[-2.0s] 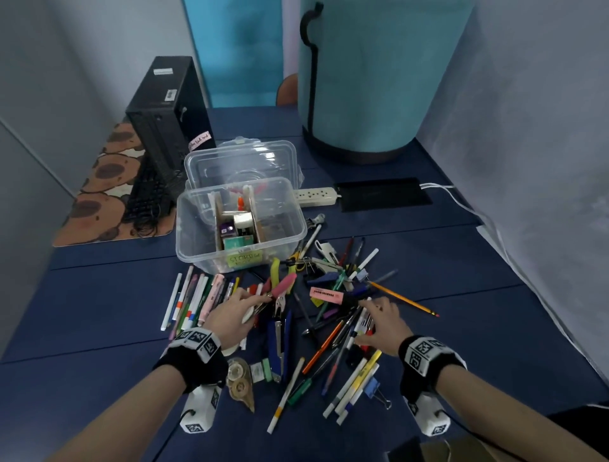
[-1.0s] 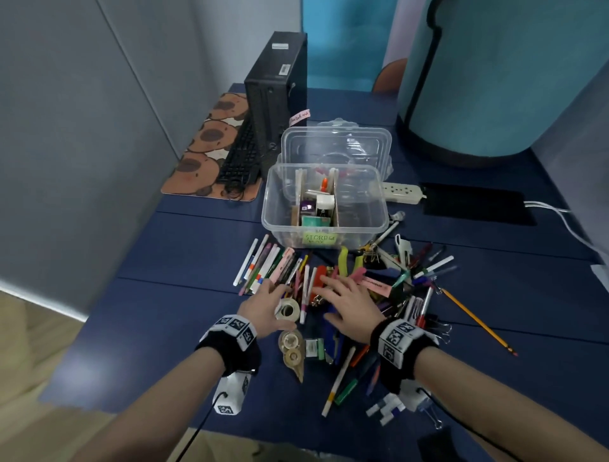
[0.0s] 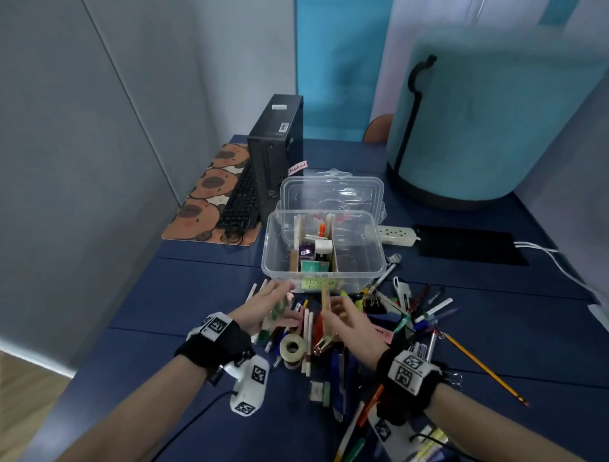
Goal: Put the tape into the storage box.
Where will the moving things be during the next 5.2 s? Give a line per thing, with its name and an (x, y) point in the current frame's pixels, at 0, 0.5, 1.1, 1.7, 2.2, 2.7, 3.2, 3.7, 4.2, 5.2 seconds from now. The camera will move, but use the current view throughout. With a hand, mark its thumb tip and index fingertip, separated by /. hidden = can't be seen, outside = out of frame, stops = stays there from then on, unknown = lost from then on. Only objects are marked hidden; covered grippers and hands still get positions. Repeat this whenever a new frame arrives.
beige correction tape dispenser: (326, 303) (318, 294) (320, 293) (325, 283) (331, 210) (308, 228) hidden hidden hidden hidden
small green tape roll: (279, 310) (297, 308) (322, 277) (326, 270) hidden hidden hidden hidden hidden hidden
left hand: (291, 282)/(296, 289) (320, 258)/(343, 285) (336, 305)/(327, 245) (335, 293)/(336, 271) (307, 241)/(308, 226) (312, 253)/(311, 235) (304, 229)/(299, 224) (296, 231)/(304, 225) (309, 232)/(303, 237) (312, 278)/(319, 269)
right hand: (322, 312)/(322, 307) (330, 306)/(315, 270) (330, 281)/(322, 268) (330, 272)/(327, 268) (334, 196)/(340, 206) (308, 213)/(317, 217) (299, 215)/(312, 218) (323, 222)/(316, 231) (317, 223)/(319, 227) (379, 250)/(377, 244)

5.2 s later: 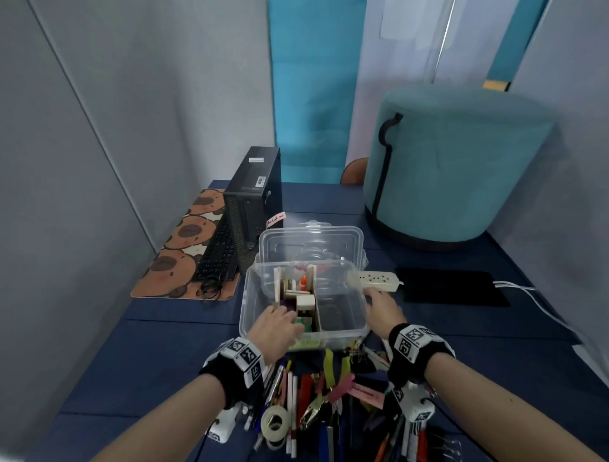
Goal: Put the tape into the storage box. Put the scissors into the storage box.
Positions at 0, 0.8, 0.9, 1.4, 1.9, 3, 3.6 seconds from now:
pink-handled plier-style cutter: (330, 396) (337, 390) (338, 388) (329, 365) (300, 370) (297, 349) (325, 277)
yellow-green-handled plier-style cutter: (336, 371) (336, 371) (336, 371) (336, 371) (330, 375) (347, 370) (361, 277)
left hand: (295, 339)/(302, 328) (331, 413)/(322, 387) (323, 417)/(320, 386) (322, 385)/(312, 383) (295, 403)/(302, 371) (294, 344)/(299, 350) (332, 282)/(324, 282)
right hand: (363, 302)/(361, 296) (371, 409)/(359, 400) (373, 429)/(359, 400) (359, 401)/(356, 404) (329, 397)/(333, 379) (355, 391)/(342, 374) (355, 277)/(353, 283)

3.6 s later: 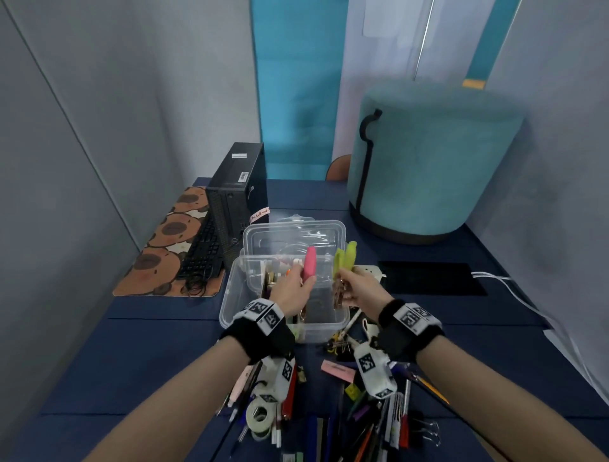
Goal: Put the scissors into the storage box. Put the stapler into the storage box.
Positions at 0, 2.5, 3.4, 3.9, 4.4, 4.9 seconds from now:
pink-handled plier-style cutter: (308, 271) hidden hidden hidden (308, 301) (308, 301)
yellow-green-handled plier-style cutter: (343, 270) (323, 289) (321, 290) (325, 310) (322, 304) (322, 304)
large blue stapler: (319, 438) (319, 438) (319, 438) (319, 438) (319, 438) (312, 455)
left hand: (314, 275)/(307, 276) (319, 306)/(318, 313) (321, 298)/(317, 301) (327, 300)/(328, 304) (335, 342)/(329, 349) (274, 386)/(268, 392)
right hand: (336, 270)/(334, 276) (338, 286)/(333, 280) (378, 314)/(372, 316) (409, 330)/(402, 327) (402, 376)/(398, 382) (309, 420)/(321, 410)

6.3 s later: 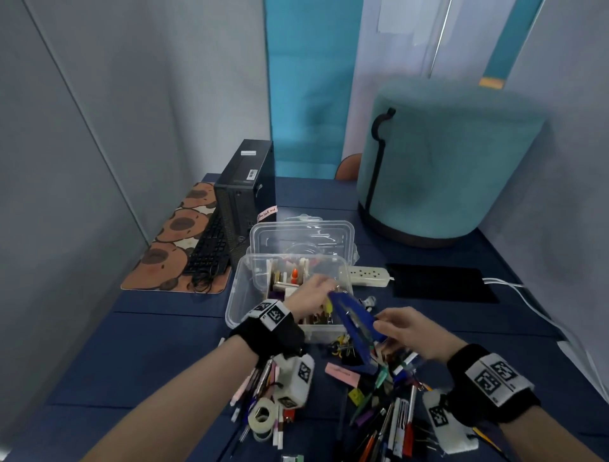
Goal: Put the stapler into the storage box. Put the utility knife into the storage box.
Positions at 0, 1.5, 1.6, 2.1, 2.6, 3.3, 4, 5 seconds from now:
large blue stapler: (355, 324) (314, 299) (314, 300) (312, 307) (309, 300) stops
left hand: (337, 284)/(335, 289) (300, 281)/(303, 285) (299, 275)/(304, 275) (305, 280)/(310, 275) (306, 266)/(313, 265) (307, 325)/(307, 328) (331, 389)/(354, 366) (333, 306)/(328, 310)
right hand: (373, 324)/(370, 330) (315, 291)/(321, 293) (311, 294)/(320, 295) (328, 300)/(331, 305) (312, 322)/(320, 321) (326, 288)/(326, 288) (411, 419)/(418, 419) (373, 336)/(378, 321)

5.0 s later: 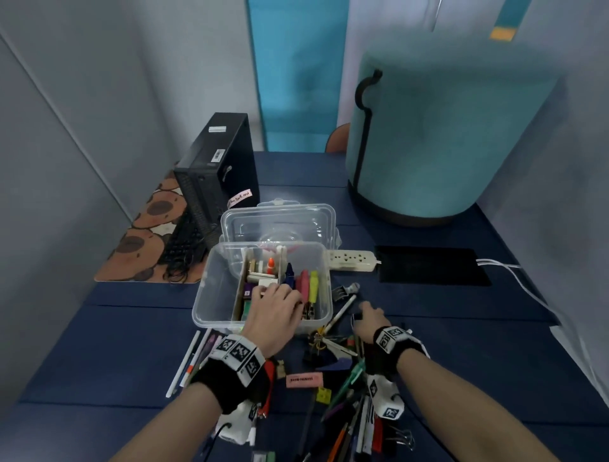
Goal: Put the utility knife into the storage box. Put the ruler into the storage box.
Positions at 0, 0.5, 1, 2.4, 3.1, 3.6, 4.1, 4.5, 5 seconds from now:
white and black utility knife: (358, 322) (392, 276) (299, 262) hidden (282, 298) stops
red stapler: (267, 386) (267, 386) (267, 386) (267, 386) (267, 386) (264, 387) (277, 370) (271, 322) (288, 270)
small blue-gray stapler: (338, 356) (338, 356) (338, 356) (338, 356) (330, 356) (330, 356) (342, 345) (362, 307) (335, 261)
left hand: (303, 302)/(301, 304) (313, 304)/(291, 310) (306, 308)/(286, 316) (300, 299)/(293, 286) (259, 374)/(253, 351) (275, 377)/(263, 360) (279, 373)/(272, 360) (275, 310)/(271, 307) (290, 274)/(291, 266)
right hand: (354, 325)/(360, 309) (406, 267)/(413, 249) (298, 264)/(306, 248) (335, 272)/(326, 271) (338, 356)/(347, 345) (325, 363)/(340, 350) (348, 341)/(355, 347) (369, 299)/(359, 298) (334, 257)/(344, 249)

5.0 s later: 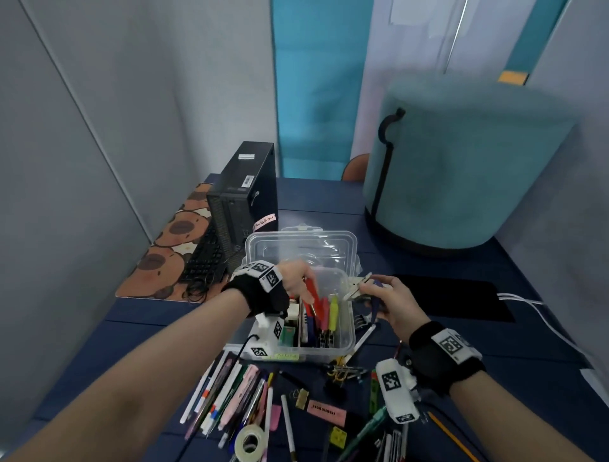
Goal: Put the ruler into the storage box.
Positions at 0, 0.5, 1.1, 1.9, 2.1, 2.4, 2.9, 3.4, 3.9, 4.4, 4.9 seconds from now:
red stapler: (314, 297) (315, 305) (320, 307) (281, 256) (290, 257) (302, 271) (325, 291) (318, 310) (319, 324) stops
small blue-gray stapler: (364, 291) (354, 281) (341, 275) hidden hidden hidden hidden hidden hidden hidden hidden
left hand: (314, 301)/(314, 293) (310, 293)/(315, 299) (310, 297)/(311, 294) (272, 257)/(276, 252) (281, 257)/(285, 251) (288, 263)/(294, 266) (321, 279)/(321, 278) (290, 262)/(303, 263) (297, 271)/(302, 274) (299, 271)/(301, 275) (300, 278)/(306, 281)
right hand: (360, 286)/(369, 278) (351, 278)/(358, 270) (347, 276)/(349, 267) (316, 282)/(319, 272) (308, 291)/(312, 290) (327, 260)/(321, 261) (318, 287)/(321, 284) (313, 291)/(313, 291) (328, 341)/(319, 310) (333, 321)/(316, 296) (325, 317)/(319, 279)

